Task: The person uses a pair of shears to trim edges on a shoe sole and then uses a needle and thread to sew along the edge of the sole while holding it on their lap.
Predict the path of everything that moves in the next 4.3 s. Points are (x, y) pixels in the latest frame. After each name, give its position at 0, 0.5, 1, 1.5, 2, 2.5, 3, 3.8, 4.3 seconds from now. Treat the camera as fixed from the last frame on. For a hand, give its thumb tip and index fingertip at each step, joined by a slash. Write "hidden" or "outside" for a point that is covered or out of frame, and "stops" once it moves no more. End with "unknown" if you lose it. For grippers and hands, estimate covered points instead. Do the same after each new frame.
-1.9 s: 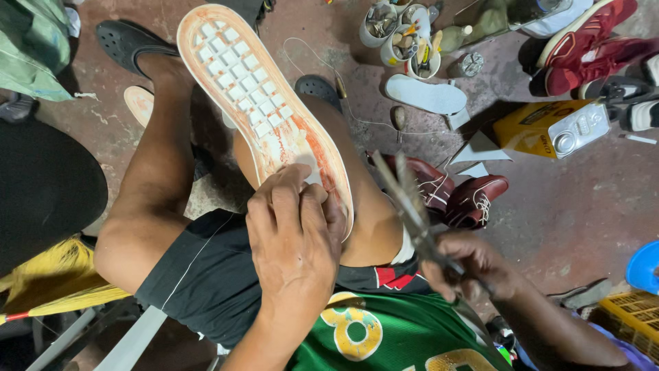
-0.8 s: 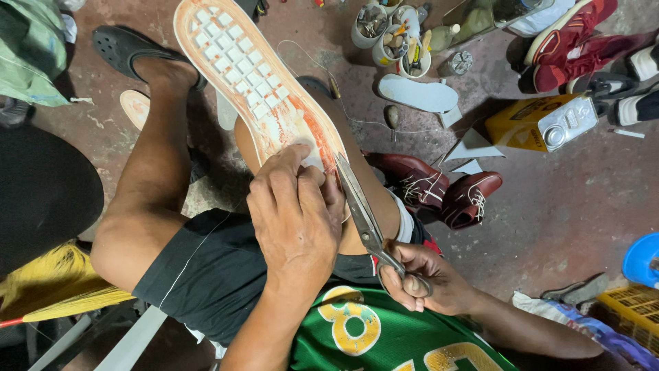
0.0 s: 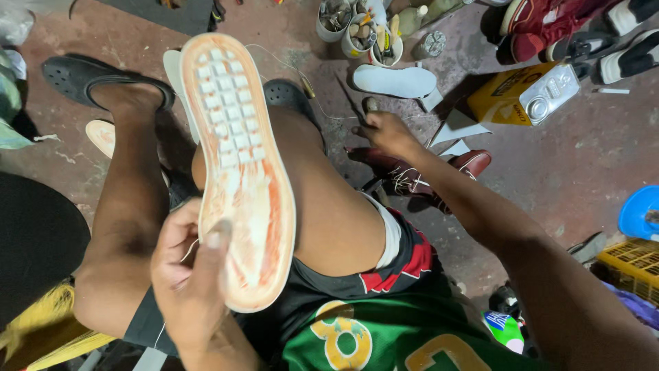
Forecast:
white and orange rubber shoe sole: (239, 170) (134, 195) (102, 189) (78, 193) (160, 159) (170, 169) (169, 154) (163, 157) (162, 156)
metal shears with black handles: (358, 111) (312, 61) (302, 79) stops
sewing awl with bulbous wooden handle: (371, 104) (360, 95) (354, 90) (334, 101) hidden hidden hidden hidden hidden
left hand: (221, 228)/(217, 210) (145, 271)/(158, 198) (121, 253)/(132, 173) (50, 288)/(102, 164) (96, 236)/(151, 126) (133, 230)/(165, 131) (128, 209)/(167, 123) (125, 200)/(181, 126) (123, 201)/(176, 126)
right hand: (354, 128)/(369, 131) (325, 92)/(318, 85) (361, 112)/(380, 93) (366, 91)/(367, 71) (358, 198)/(348, 177) (312, 215)/(285, 196) (295, 189)/(283, 177) (294, 189)/(282, 181) (295, 196)/(268, 183)

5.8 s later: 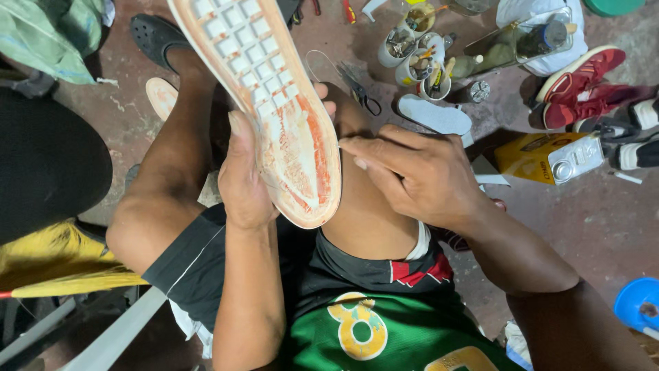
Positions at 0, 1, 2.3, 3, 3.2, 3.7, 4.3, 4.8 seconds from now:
white and orange rubber shoe sole: (270, 100) (274, 112) (271, 111) (271, 114) (276, 116) (277, 108) (269, 112) (275, 118)
sewing awl with bulbous wooden handle: (373, 162) (358, 166) (385, 167) (386, 169) (377, 156) (369, 156) (359, 156) (375, 142)
left hand: (227, 120)/(289, 82) (222, 114)/(293, 89) (220, 111)/(297, 85) (223, 115)/(297, 93) (225, 115)/(302, 97) (202, 86)/(286, 81) (211, 115)/(292, 90) (211, 100)/(301, 94)
right hand: (364, 163)/(348, 141) (341, 177)/(347, 162) (363, 163)/(355, 142) (367, 164)/(356, 151) (351, 164)/(357, 153) (375, 264)/(384, 239) (366, 165)/(347, 143) (346, 157)/(352, 150)

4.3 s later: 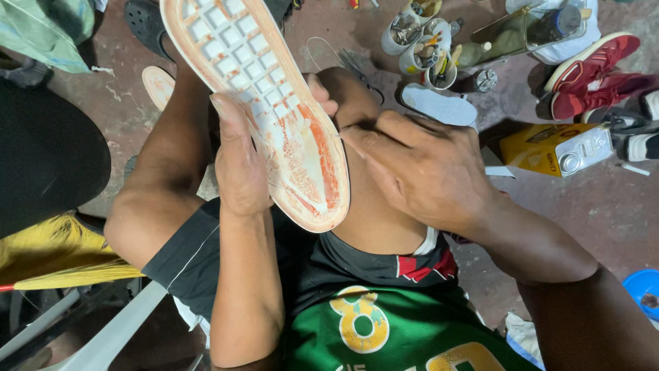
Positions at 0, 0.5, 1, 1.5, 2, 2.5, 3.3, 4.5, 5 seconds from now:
white and orange rubber shoe sole: (268, 101) (275, 107) (273, 98) (272, 105) (283, 104) (261, 91) (310, 118) (310, 114) (311, 125)
metal shears with black handles: (360, 76) (360, 76) (360, 76) (360, 76) (360, 76) (360, 76) (360, 76) (367, 86) (432, 157)
sewing awl with bulbous wooden handle: (362, 147) (380, 132) (378, 142) (376, 153) (378, 128) hidden hidden (405, 117) (405, 117)
left hand: (207, 104)/(292, 77) (206, 88)/(302, 81) (197, 74)/(289, 59) (213, 106)/(297, 82) (217, 92)/(308, 79) (178, 60)/(268, 51) (307, 117)/(275, 96) (347, 157)/(344, 133) (345, 170)/(337, 139)
right hand: (369, 157)/(350, 134) (349, 148)/(355, 141) (386, 277)/(387, 264) (364, 147)/(356, 131) (352, 137)/(353, 129) (382, 242)/(395, 229) (387, 113)/(390, 111) (357, 103)/(356, 105) (448, 232)/(427, 222)

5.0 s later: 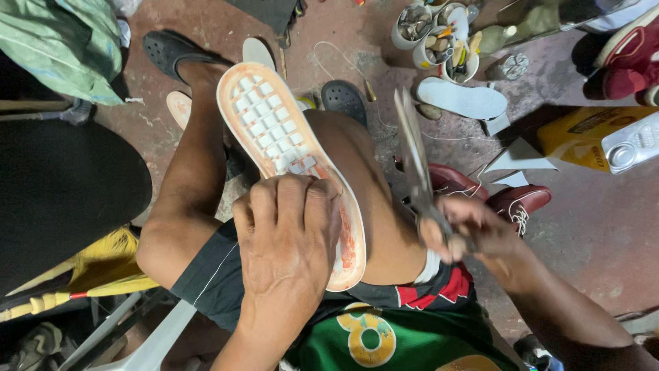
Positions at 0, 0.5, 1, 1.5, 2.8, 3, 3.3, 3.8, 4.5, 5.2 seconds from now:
white and orange rubber shoe sole: (293, 167) (293, 172) (292, 169) (291, 171) (169, 192) (195, 177) (219, 170) (251, 182) (263, 193) (257, 179)
metal shears with black handles: (422, 191) (395, 276) (382, 265) (438, 166) (383, 68) stops
sewing awl with bulbous wooden handle: (428, 111) (428, 111) (428, 111) (428, 111) (428, 111) (421, 100) (426, 118) (417, 160) (339, 240) (333, 236)
left hand: (333, 207)/(320, 180) (327, 202)/(317, 195) (332, 202)/(319, 191) (320, 201)/(247, 176) (113, 212)/(170, 157) (138, 197)/(201, 147) (165, 187)/(228, 132) (206, 197)/(241, 137) (217, 207)/(254, 142) (197, 175)/(257, 129)
right hand: (457, 253)/(438, 238) (434, 335)/(437, 321) (428, 310)/(424, 312) (438, 201)/(440, 211) (421, 113)/(423, 93) (425, 111)/(425, 94) (421, 116)/(434, 100) (418, 160)/(399, 137) (357, 201)/(334, 184) (318, 212)/(362, 192)

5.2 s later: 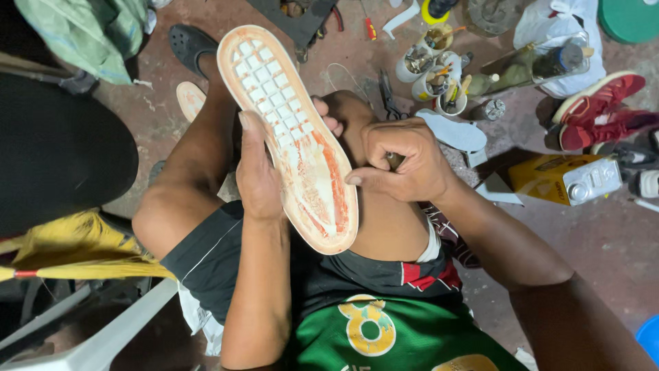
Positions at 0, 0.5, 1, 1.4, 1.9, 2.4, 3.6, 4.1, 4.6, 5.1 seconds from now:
white and orange rubber shoe sole: (291, 139) (297, 142) (296, 137) (297, 140) (298, 137) (301, 138) (299, 140) (303, 143) (293, 136) (246, 167)
sewing awl with bulbous wooden handle: (393, 160) (388, 170) (370, 160) (380, 152) (387, 155) (372, 155) (385, 153) (391, 165) (365, 171) (336, 177)
left hand: (240, 121)/(300, 95) (248, 131)/(305, 100) (249, 134)/(306, 99) (246, 128)/(312, 103) (248, 128)/(310, 98) (252, 136)/(309, 101) (249, 132)/(310, 100) (254, 140)/(311, 106) (238, 113)/(308, 95) (162, 159)/(241, 103)
right hand: (346, 177)/(389, 163) (377, 166)/(358, 152) (372, 168)/(355, 148) (352, 185)/(366, 148) (361, 156)/(362, 143) (376, 166)/(355, 144) (362, 153)/(359, 135) (371, 154)/(354, 139) (340, 202)/(333, 184) (314, 182)/(293, 155)

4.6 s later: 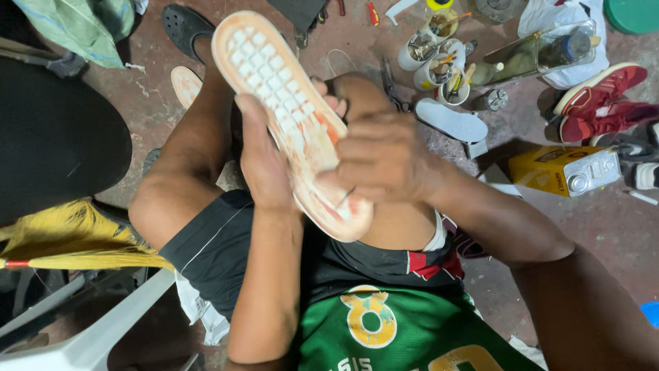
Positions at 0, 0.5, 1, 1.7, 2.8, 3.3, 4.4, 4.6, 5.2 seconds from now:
white and orange rubber shoe sole: (293, 126) (245, 155) (206, 173) (210, 172) (228, 168) (249, 173) (225, 163) (230, 163) (239, 167)
sewing awl with bulbous wooden handle: (368, 160) (339, 166) (288, 167) (279, 167) (301, 167) (322, 148) (287, 151) (289, 158) (304, 155)
left hand: (237, 100)/(309, 84) (158, 144)/(241, 90) (123, 177)/(193, 107) (141, 181)/(189, 114) (158, 170)/(229, 115) (175, 149)/(257, 115) (151, 162)/(212, 106) (158, 163)/(222, 108) (171, 157)/(244, 112)
right hand: (340, 193)/(333, 175) (316, 171)/(296, 142) (275, 161)/(248, 149) (267, 161)/(249, 153) (290, 162)/(267, 151) (307, 163)/(304, 157) (271, 153)/(268, 140) (277, 161)/(261, 144) (283, 159)/(281, 148)

